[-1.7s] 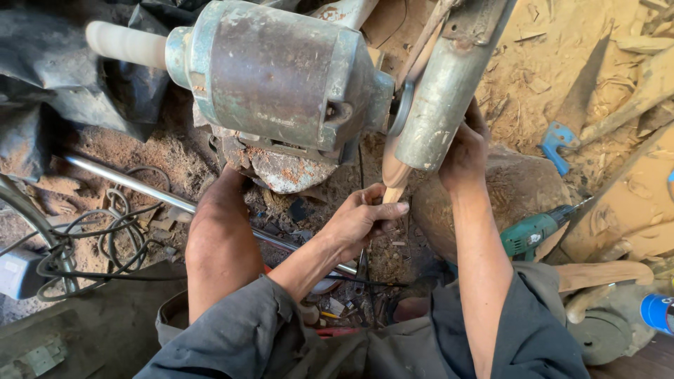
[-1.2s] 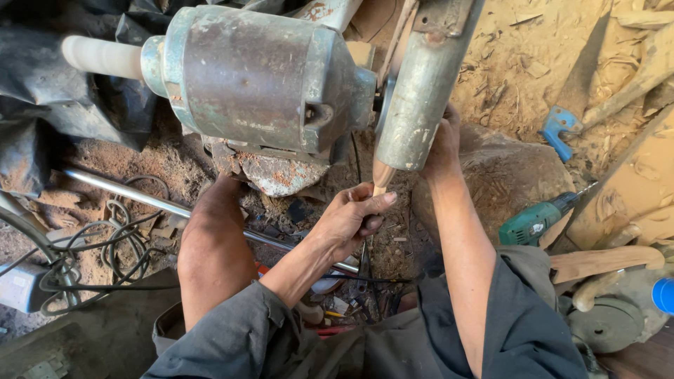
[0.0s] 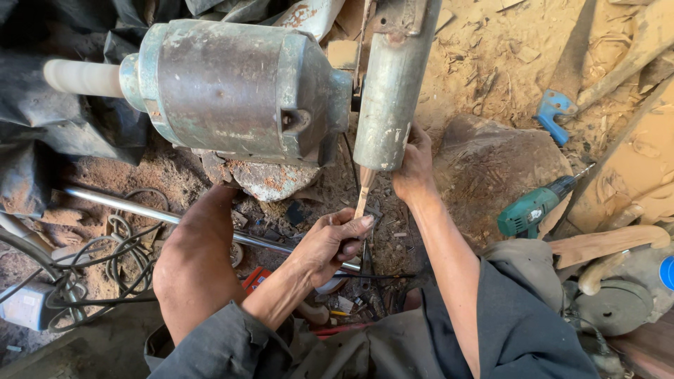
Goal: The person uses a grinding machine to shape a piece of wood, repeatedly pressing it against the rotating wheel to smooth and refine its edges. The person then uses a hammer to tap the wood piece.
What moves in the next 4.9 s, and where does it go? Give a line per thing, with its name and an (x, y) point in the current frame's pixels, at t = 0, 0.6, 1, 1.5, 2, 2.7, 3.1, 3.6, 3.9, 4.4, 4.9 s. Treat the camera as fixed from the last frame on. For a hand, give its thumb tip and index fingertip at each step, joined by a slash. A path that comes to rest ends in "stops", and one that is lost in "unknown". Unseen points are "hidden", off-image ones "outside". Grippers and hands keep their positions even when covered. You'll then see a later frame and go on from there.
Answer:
curved carved wooden piece: (370, 174) (396, 137) (382, 154) (380, 155) (376, 165) (370, 180) (419, 134) (411, 143) (383, 164) (375, 170) (370, 174)
left hand: (369, 218)/(365, 226) (371, 206)/(363, 201) (371, 192)/(362, 190) (369, 194)/(363, 194) (369, 205)/(360, 191) (356, 236)/(351, 230) (385, 256)/(352, 222) (396, 237)/(367, 197) (384, 221)/(372, 189) (378, 222)/(370, 207) (370, 238)/(367, 220)
right hand: (389, 135)/(388, 115) (406, 132)/(418, 97) (409, 105)/(416, 70) (399, 108)/(400, 79) (393, 121)/(387, 107) (379, 161)/(386, 130) (432, 145)/(422, 121) (428, 129)/(417, 108) (408, 120)/(406, 90) (394, 130)/(390, 111) (384, 148)/(389, 117)

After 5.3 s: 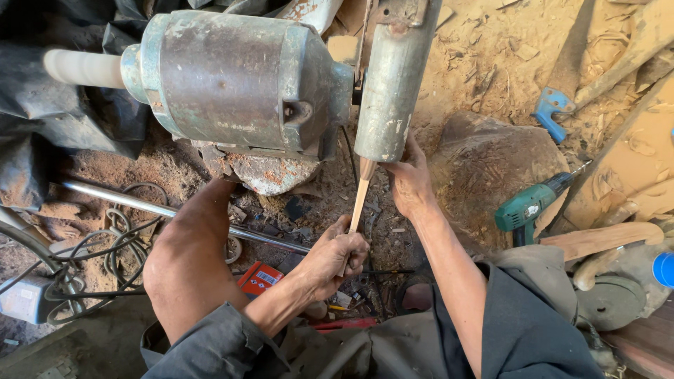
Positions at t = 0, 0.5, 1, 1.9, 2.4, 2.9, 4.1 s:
curved carved wooden piece: (366, 177) (364, 186) (395, 161) (372, 173) (370, 178) (400, 160) (375, 174)
left hand: (363, 248)/(364, 227) (355, 267)/(357, 244) (380, 232)/(361, 200) (374, 223)/(374, 209) (369, 239)/(368, 228) (387, 236)/(366, 209) (377, 219)/(375, 205)
right hand: (376, 161)/(387, 123) (374, 172)/(383, 142) (417, 149)/(423, 106) (395, 135)/(396, 113) (385, 157)/(390, 126) (422, 148)/(421, 108) (395, 128)/(392, 109)

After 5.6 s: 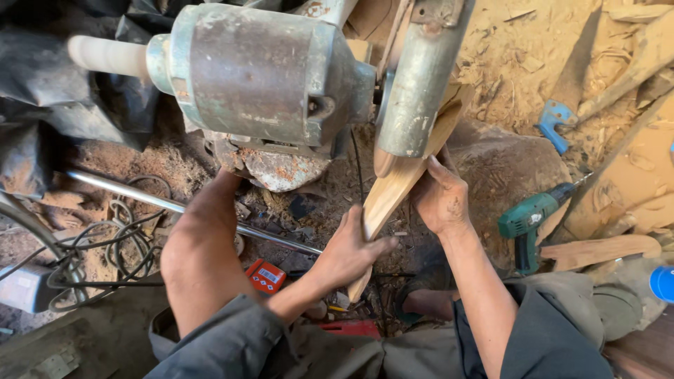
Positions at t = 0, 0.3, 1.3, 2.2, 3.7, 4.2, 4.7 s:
curved carved wooden piece: (402, 179) (390, 168) (377, 182) (388, 174) (399, 196) (393, 230) (391, 232)
left hand: (390, 245)/(361, 213) (384, 207)/(376, 185) (373, 226)/(371, 211) (387, 206)/(377, 184) (400, 247)/(368, 213) (390, 210)/(385, 200) (387, 219)/(388, 208)
right hand: (430, 161)/(427, 130) (417, 137)/(421, 106) (392, 161)/(401, 127) (414, 142)/(414, 121) (430, 189)/(427, 151) (419, 214)/(412, 178) (412, 221)/(407, 184)

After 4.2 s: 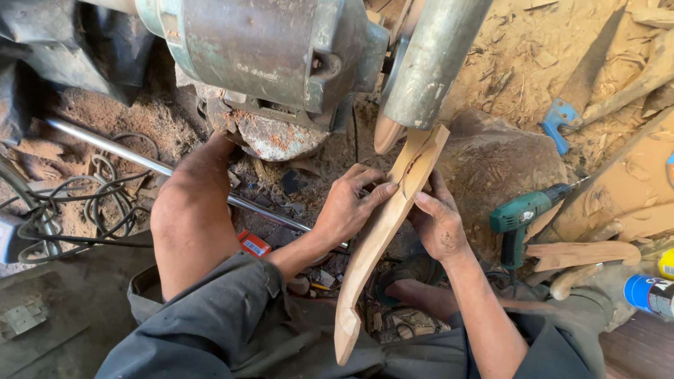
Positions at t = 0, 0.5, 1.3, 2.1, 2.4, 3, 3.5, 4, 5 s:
curved carved wooden piece: (392, 211) (390, 213) (393, 211) (384, 191) (379, 185) (374, 195) (392, 204) (393, 202) (383, 206)
left hand: (392, 189)/(387, 180) (387, 199)/(389, 187) (399, 190)/(388, 181) (404, 208)/(387, 169) (400, 193)/(387, 161) (391, 210)/(375, 177) (401, 219)/(374, 181) (400, 222)/(373, 180) (393, 183)/(376, 163)
right hand: (420, 196)/(416, 160) (412, 203)/(411, 166) (430, 205)/(410, 168) (406, 164)/(403, 128) (406, 150)/(401, 123) (392, 170)/(397, 135) (425, 178)/(422, 153) (427, 177)/(424, 156) (406, 194)/(402, 170)

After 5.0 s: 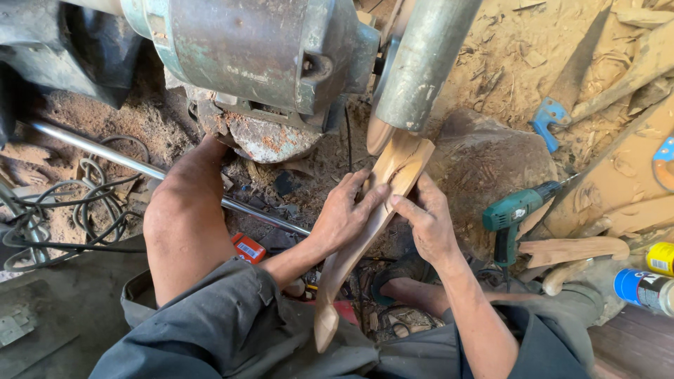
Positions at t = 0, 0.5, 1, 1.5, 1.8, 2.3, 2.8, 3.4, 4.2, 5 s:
curved carved wooden piece: (375, 211) (381, 215) (380, 219) (383, 217) (378, 216) (384, 215) (391, 205) (368, 188) (364, 193) (371, 194)
left hand: (384, 188)/(367, 166) (381, 186)/(381, 186) (381, 193)/(378, 190) (375, 189)/(375, 195) (374, 187)/(382, 196) (378, 186)/(382, 189) (409, 236)/(365, 180) (383, 204)/(366, 168) (376, 213)/(363, 181) (384, 210)/(367, 174)
right hand: (397, 198)/(394, 174) (392, 205)/(396, 184) (400, 208)/(395, 184) (415, 199)/(404, 174) (408, 194)/(400, 174) (418, 190)/(411, 170) (430, 173)/(428, 159) (401, 145)/(400, 110) (389, 154)/(387, 122) (402, 150)/(400, 114)

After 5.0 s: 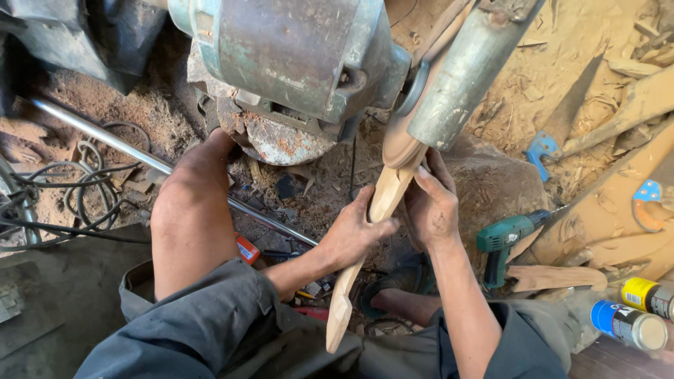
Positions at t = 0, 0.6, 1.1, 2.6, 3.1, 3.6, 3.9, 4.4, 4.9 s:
curved carved wooden piece: (381, 208) (372, 213) (370, 216) (372, 216) (390, 198) (406, 208) (409, 197) (427, 149) (401, 156)
left hand: (394, 225)/(378, 188) (381, 234)/(368, 194) (377, 255)/(365, 213) (382, 251)/(364, 212) (358, 239)/(358, 180) (387, 209)/(387, 203) (384, 205)/(388, 192) (387, 219)/(395, 212) (392, 199)/(394, 191)
right hand: (419, 170)/(418, 135) (405, 178)/(407, 145) (399, 202)/(400, 163) (403, 204)/(406, 165) (426, 197)/(425, 172) (403, 232)/(407, 218) (431, 198)/(404, 187) (454, 136)/(431, 124) (430, 129)/(414, 121)

